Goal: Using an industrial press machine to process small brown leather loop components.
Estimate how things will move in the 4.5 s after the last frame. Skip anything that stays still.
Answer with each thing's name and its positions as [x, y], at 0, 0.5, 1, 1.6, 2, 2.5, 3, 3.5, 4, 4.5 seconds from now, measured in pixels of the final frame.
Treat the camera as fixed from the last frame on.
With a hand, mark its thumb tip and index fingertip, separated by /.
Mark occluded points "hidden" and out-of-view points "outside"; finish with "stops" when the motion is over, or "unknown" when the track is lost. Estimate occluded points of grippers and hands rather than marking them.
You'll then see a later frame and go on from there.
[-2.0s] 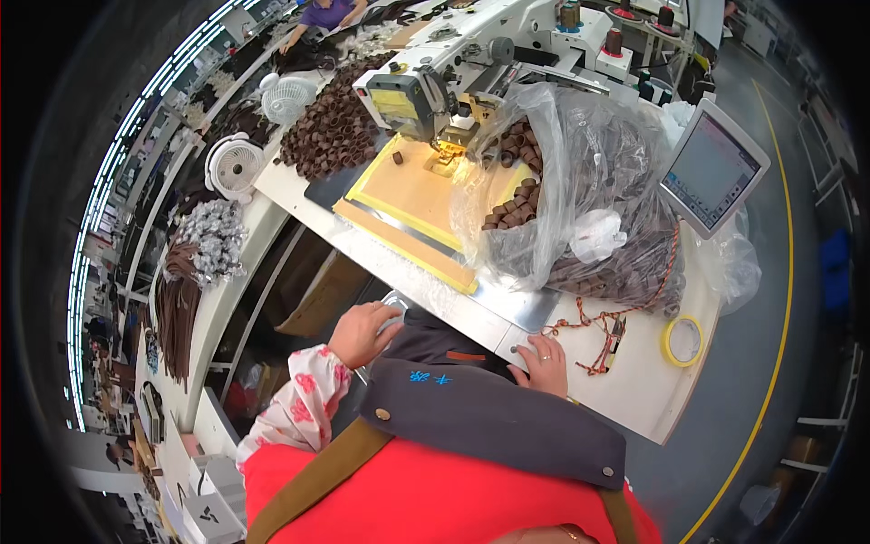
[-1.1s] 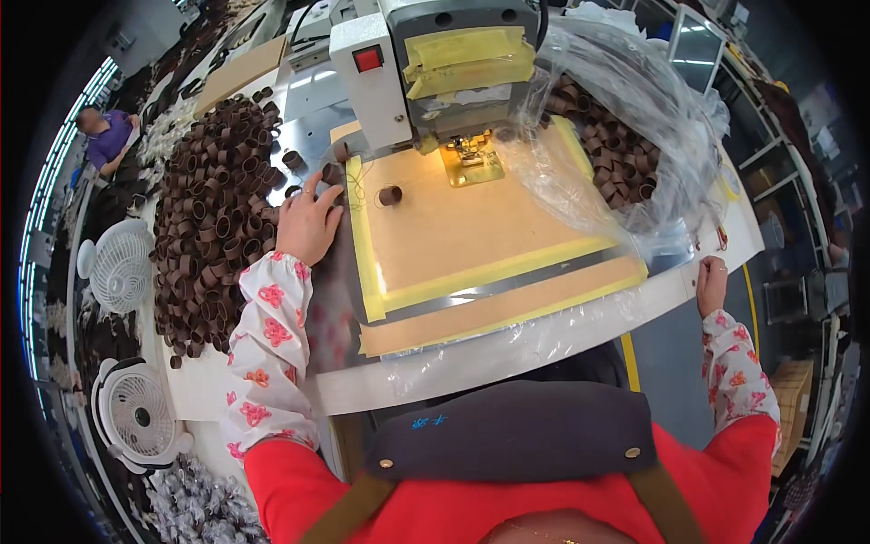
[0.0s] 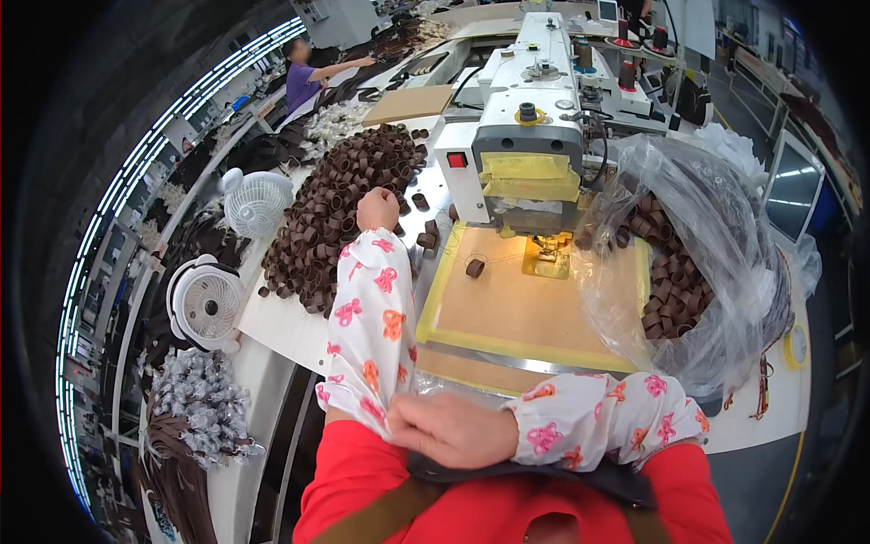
left hand: [389, 195]/[387, 195] [494, 248]/[497, 232] [525, 270]/[522, 261] [537, 254]/[532, 255] [537, 269]/[537, 261] [538, 276]/[531, 264] [540, 267]/[512, 274] [538, 265]/[528, 271] [541, 261]/[521, 273] [537, 266]/[518, 270]
right hand: [394, 442]/[406, 434] [629, 309]/[634, 304] [636, 231]/[646, 226] [643, 225]/[647, 213] [558, 284]/[561, 270] [554, 277]/[556, 270] [553, 263]/[557, 262] stops

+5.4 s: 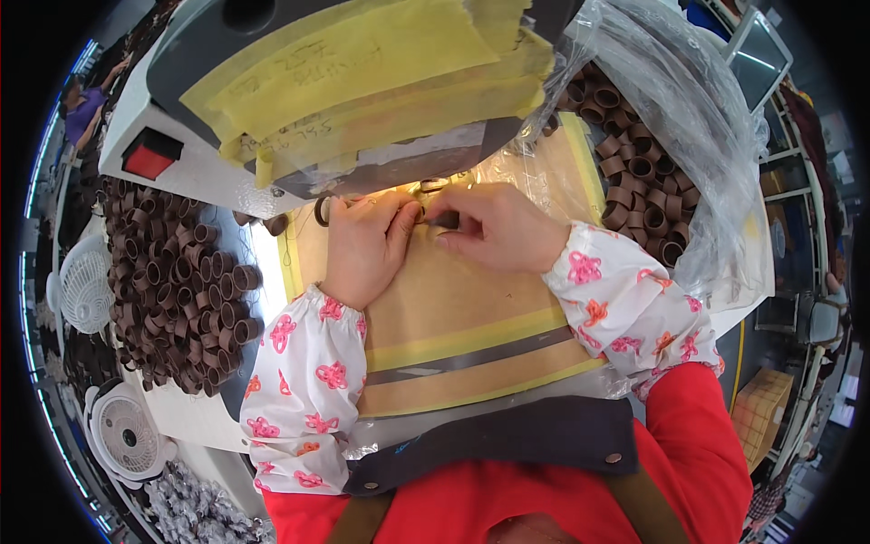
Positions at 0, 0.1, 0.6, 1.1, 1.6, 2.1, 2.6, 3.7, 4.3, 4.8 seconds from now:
brown leather loop: [324, 211] [324, 211] [324, 211] [324, 211] [324, 211] [324, 211] [267, 249] stops
brown leather loop: [443, 218] [427, 212] [438, 192] [438, 190] [432, 189] [439, 184] [344, 223] stops
brown leather loop: hidden hidden hidden hidden hidden hidden hidden [433, 208] [433, 196] [436, 189]
left hand: [414, 209]/[412, 210] [422, 219]/[419, 210] [432, 195]/[399, 221] [433, 190]/[403, 215] [419, 195]/[394, 215] [424, 193]/[404, 195] [315, 249]/[309, 257] [421, 211]/[416, 197] [427, 210]/[411, 194] [428, 191]/[405, 206]
right hand: [448, 237]/[437, 222] [448, 228]/[443, 213] [452, 190]/[458, 187] [452, 189]/[463, 186] [451, 186]/[460, 186] [454, 186]/[458, 183] [541, 123]/[544, 116] [456, 205]/[462, 198] [454, 208]/[454, 200] [448, 188]/[453, 182]

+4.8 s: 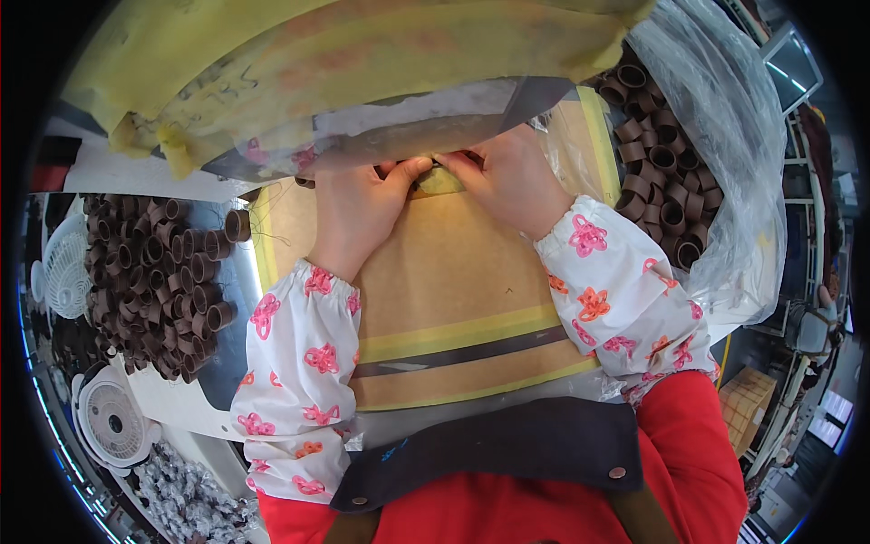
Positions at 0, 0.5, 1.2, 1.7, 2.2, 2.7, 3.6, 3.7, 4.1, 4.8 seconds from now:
brown leather loop: [432, 158] [432, 152] [425, 149] [274, 223] [274, 223] [274, 223] [274, 223] [274, 223] [274, 223] [243, 207]
brown leather loop: hidden hidden hidden hidden [437, 215] [428, 158] [429, 153] [418, 153] [425, 152] [312, 193]
left hand: [422, 160]/[395, 175] [420, 159]/[392, 175] [414, 162]/[394, 161] [452, 213]/[426, 205] [410, 183]/[408, 182] [407, 167]/[384, 172] [415, 157]/[374, 187] [407, 159]/[370, 189] [409, 159]/[376, 183] [290, 218]/[285, 227]
right hand: [446, 157]/[453, 151] [449, 152]/[463, 154] [447, 155]/[457, 152] [455, 199]/[452, 183] [440, 222]/[429, 209] [451, 159]/[464, 157] [452, 155]/[463, 156] [443, 156]/[455, 156] [443, 155]/[455, 157] [572, 94]/[574, 85]

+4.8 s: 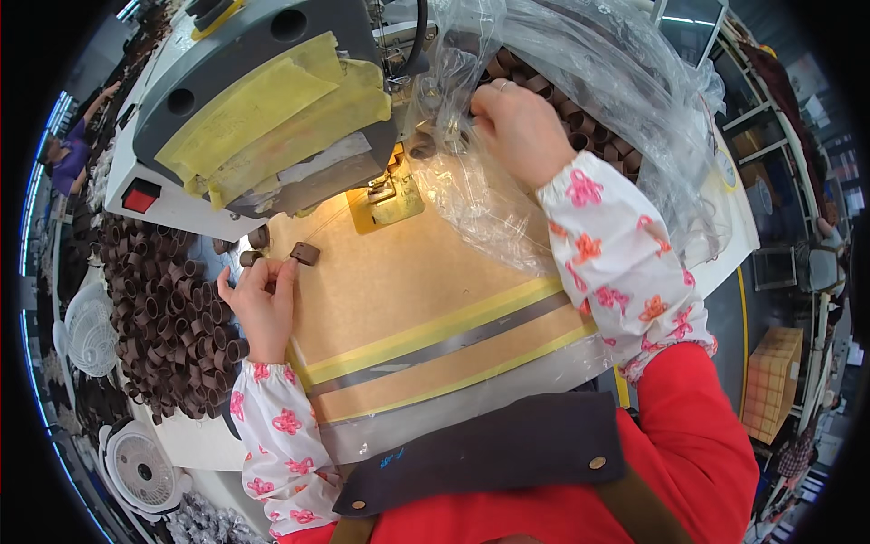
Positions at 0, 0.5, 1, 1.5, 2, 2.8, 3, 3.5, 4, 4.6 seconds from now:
brown leather loop: [250, 258] [254, 285] stops
brown leather loop: hidden [450, 145] [395, 202] [389, 214] [388, 204] [389, 194] [388, 191] [380, 195] [276, 257] [276, 257]
left hand: [288, 264]/[285, 272] [368, 208]/[354, 202] [379, 221]/[377, 206] [372, 217]/[370, 205] [382, 220]/[370, 203] [382, 200]/[367, 197] [380, 200]/[365, 199] [374, 201]/[362, 200] [389, 233]/[368, 226] [381, 226]/[376, 234]
right hand: [482, 118]/[483, 110] [468, 137]/[468, 134] [407, 199]/[414, 202] [406, 209]/[405, 201] [404, 209]/[398, 200] [400, 194]/[406, 189] [400, 192]/[408, 190] [394, 193]/[397, 190] [403, 219]/[409, 206] [399, 281]/[386, 275]

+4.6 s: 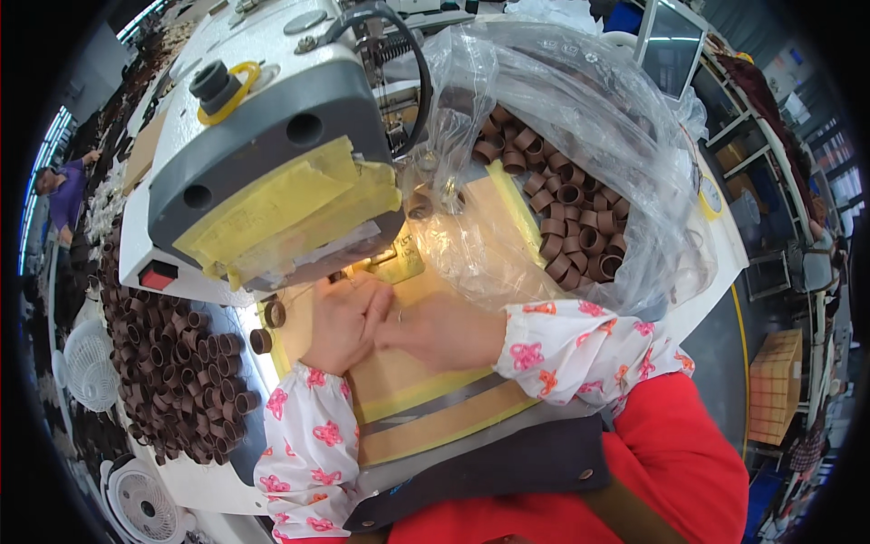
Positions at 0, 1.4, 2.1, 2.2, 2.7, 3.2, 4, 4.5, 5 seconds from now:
brown leather loop: [275, 314] [275, 314] [275, 314] [275, 314] [250, 323] [243, 324] stops
brown leather loop: hidden [379, 257] [381, 254] [381, 253] [296, 297] stops
brown leather loop: hidden hidden hidden hidden hidden [475, 176] [384, 261] [385, 255] [392, 259]
left hand: [379, 286]/[374, 293] [374, 259]/[353, 286] [373, 261]/[357, 270] [372, 261]/[357, 270] [288, 321]/[283, 332] [361, 268]/[349, 251] [379, 276]/[367, 268] [377, 261]/[363, 254] [380, 259]/[368, 259]
right hand: [399, 339]/[386, 333] [395, 253]/[401, 251] [397, 249]/[403, 247] [396, 250]/[400, 247] [469, 202]/[470, 193] [475, 173]/[476, 162] [404, 269]/[400, 261] [397, 256]/[401, 252] [397, 255]/[401, 249]

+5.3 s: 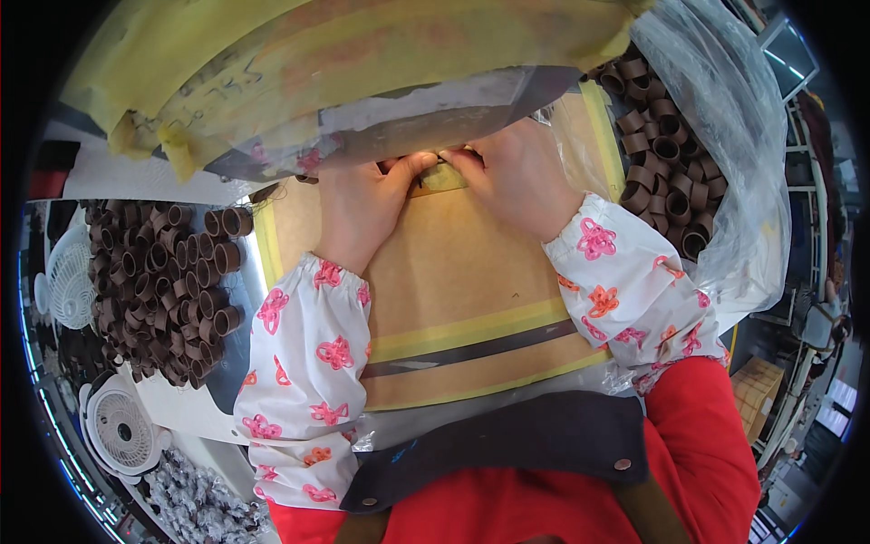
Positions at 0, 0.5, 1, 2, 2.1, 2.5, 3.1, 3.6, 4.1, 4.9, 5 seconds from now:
brown leather loop: [440, 155] [435, 148] [429, 141] [296, 201] stops
brown leather loop: hidden hidden hidden [443, 187] [432, 178] [436, 159] [433, 152] [435, 150] [432, 148] [309, 191] [309, 191]
left hand: [426, 157]/[406, 163] [421, 159]/[398, 162] [421, 160]/[399, 157] [410, 184]/[400, 183] [417, 187]/[411, 171] [421, 164]/[390, 175] [414, 158]/[392, 161] [416, 158]/[393, 153] [416, 154]/[398, 152] [396, 179]/[388, 157] [408, 171]/[399, 151]
right hand: [456, 152]/[466, 151] [454, 151]/[463, 151] [453, 154]/[461, 147] [451, 198]/[440, 183] [450, 191]/[446, 177] [459, 156]/[468, 151] [456, 149]/[468, 150] [453, 148]/[464, 150] [448, 150]/[455, 142] [574, 57]/[579, 48] [575, 58]/[580, 50]

